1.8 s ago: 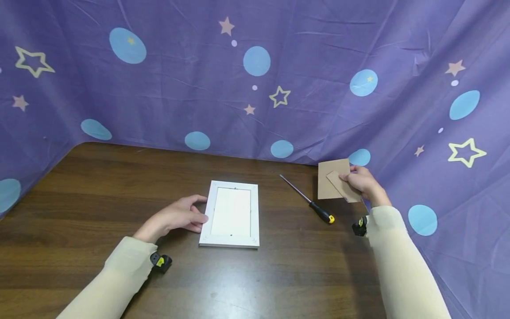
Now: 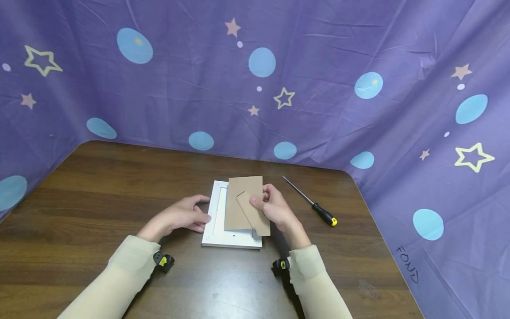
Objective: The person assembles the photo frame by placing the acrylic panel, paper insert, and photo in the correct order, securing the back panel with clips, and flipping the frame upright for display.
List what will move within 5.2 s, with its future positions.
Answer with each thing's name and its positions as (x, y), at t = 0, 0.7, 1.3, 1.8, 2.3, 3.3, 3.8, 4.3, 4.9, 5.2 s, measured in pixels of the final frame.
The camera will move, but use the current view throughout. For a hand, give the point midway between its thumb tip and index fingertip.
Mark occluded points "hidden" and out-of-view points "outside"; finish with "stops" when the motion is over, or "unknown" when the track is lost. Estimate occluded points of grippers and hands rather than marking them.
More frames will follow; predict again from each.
brown cardboard back panel with stand: (245, 203) (240, 208) (238, 208) (238, 209) stops

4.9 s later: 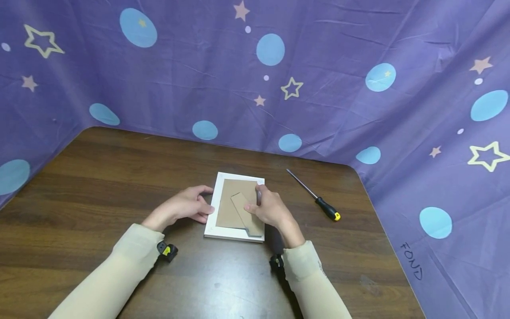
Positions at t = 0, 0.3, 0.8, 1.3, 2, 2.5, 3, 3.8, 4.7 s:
right hand: (246, 195) (245, 196) (246, 196) (244, 206) (247, 199) (248, 194) (247, 194) stops

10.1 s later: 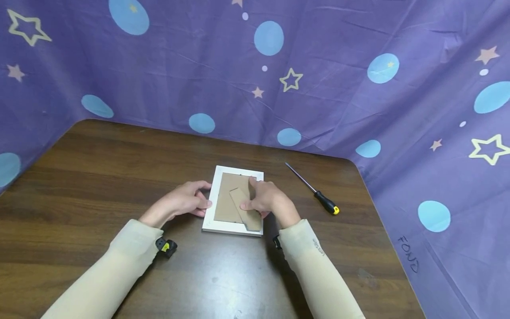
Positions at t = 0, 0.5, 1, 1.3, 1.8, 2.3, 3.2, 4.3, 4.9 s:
black and yellow screwdriver: (315, 191) (315, 191) (315, 191) (315, 191) (315, 191) (316, 194) (308, 179) (287, 181) (282, 170)
right hand: (240, 190) (240, 191) (240, 191) (240, 191) (296, 183) (312, 196) (302, 182) (279, 182) (276, 174)

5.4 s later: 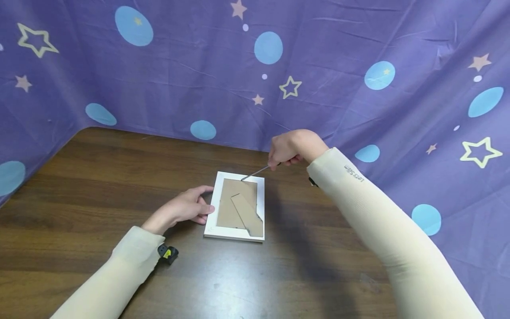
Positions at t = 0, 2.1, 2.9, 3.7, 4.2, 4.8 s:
black and yellow screwdriver: (271, 166) (267, 190) (265, 196) (270, 189) (271, 177) (261, 182)
right hand: (270, 169) (264, 200) (262, 205) (261, 191) (263, 183) (263, 188)

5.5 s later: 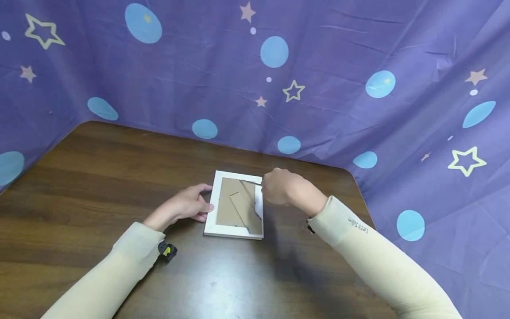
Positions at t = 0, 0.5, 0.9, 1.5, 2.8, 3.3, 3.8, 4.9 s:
black and yellow screwdriver: (265, 186) (265, 185) (261, 191) (257, 201) (258, 206) (260, 203) (267, 199) (266, 190)
right hand: (261, 193) (260, 191) (255, 192) (254, 204) (255, 208) (254, 206) (260, 201) (262, 193)

